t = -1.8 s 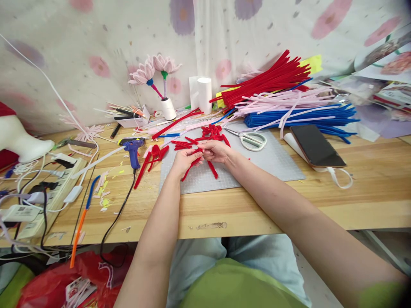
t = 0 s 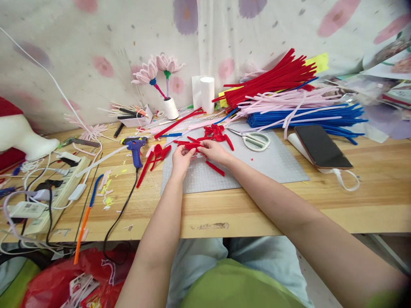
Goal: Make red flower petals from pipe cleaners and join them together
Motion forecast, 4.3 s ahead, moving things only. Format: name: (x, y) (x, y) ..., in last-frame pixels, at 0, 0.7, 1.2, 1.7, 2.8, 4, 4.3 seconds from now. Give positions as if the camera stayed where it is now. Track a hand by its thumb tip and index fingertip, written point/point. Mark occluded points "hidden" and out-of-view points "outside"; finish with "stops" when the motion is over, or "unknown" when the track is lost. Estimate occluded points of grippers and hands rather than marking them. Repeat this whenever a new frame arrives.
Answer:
red pipe cleaner petal: (193, 146) (199, 140) (197, 143) (196, 143) (196, 142) (200, 143) (198, 144)
left hand: (196, 149)/(192, 147) (202, 143)/(201, 139) (197, 147)/(196, 144) (196, 147)/(193, 141) (197, 145)/(193, 142) (200, 147)/(197, 143) (199, 148)/(197, 143)
right hand: (198, 148)/(200, 152) (202, 142)/(203, 143) (200, 146)/(199, 147) (199, 150)/(200, 149) (200, 145)/(202, 140) stops

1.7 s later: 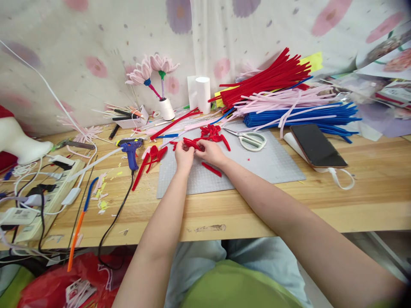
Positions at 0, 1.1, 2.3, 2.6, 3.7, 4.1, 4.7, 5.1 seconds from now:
left hand: (193, 148)/(190, 142) (193, 145)/(190, 143) (197, 148)/(194, 144) (196, 148)/(193, 144) (196, 144)/(191, 146) (193, 140)/(188, 149) (190, 135)/(188, 147) (197, 142)/(191, 144)
right hand: (195, 151)/(196, 149) (197, 146)/(199, 140) (197, 150)/(200, 142) (197, 150)/(200, 142) (195, 149)/(201, 153) (199, 148)/(205, 154) (198, 146)/(203, 151) (194, 149)/(200, 155)

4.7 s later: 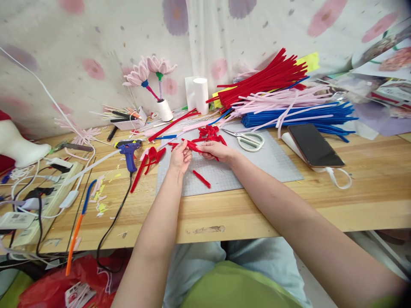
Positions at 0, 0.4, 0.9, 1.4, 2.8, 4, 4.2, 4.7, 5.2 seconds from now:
left hand: (188, 136)/(186, 148) (195, 143)/(190, 146) (195, 145)/(188, 146) (194, 140)/(191, 146) (203, 147)/(204, 148) (199, 141)/(202, 146) (199, 142)/(200, 150) (199, 140)/(200, 146) (199, 148)/(197, 153)
right hand: (196, 147)/(202, 152) (192, 150)/(199, 156) (194, 149)/(202, 155) (193, 152)/(196, 156) (197, 140)/(203, 143) unknown

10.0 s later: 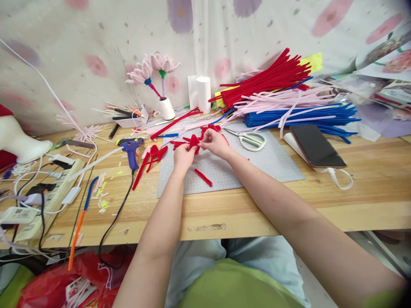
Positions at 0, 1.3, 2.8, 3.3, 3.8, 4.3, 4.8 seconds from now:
red pipe cleaner petal: (195, 143) (200, 149) (199, 146) (202, 143) (206, 151) (207, 147) (198, 139)
left hand: (197, 146)/(197, 148) (205, 151)/(202, 151) (202, 145)/(199, 148) (201, 147)/(194, 146) (208, 159)/(207, 147) (205, 155)/(204, 146) (199, 149)/(192, 142)
right hand: (198, 145)/(205, 140) (197, 144)/(201, 144) (195, 140)/(205, 145) (201, 135)/(208, 145) (201, 142)/(209, 147) (203, 136)/(213, 142) (203, 132)/(204, 142)

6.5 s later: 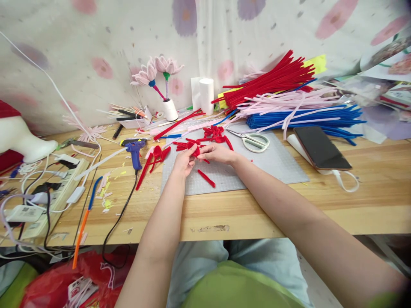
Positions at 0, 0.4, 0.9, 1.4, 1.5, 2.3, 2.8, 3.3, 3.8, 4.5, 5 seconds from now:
left hand: (198, 144)/(198, 147) (200, 143)/(197, 149) (196, 141)/(196, 144) (193, 140)/(193, 143) (192, 140)/(193, 143) (196, 145)/(193, 140) (202, 148)/(196, 145) (198, 148)/(193, 143) (194, 143)/(191, 145) (195, 147)/(193, 145) (194, 144)/(186, 142)
right hand: (198, 158)/(200, 161) (196, 157)/(199, 160) (196, 158)/(198, 161) (192, 155)/(194, 159) (192, 155)/(194, 159) (201, 145)/(201, 147) (201, 154)/(198, 153) unknown

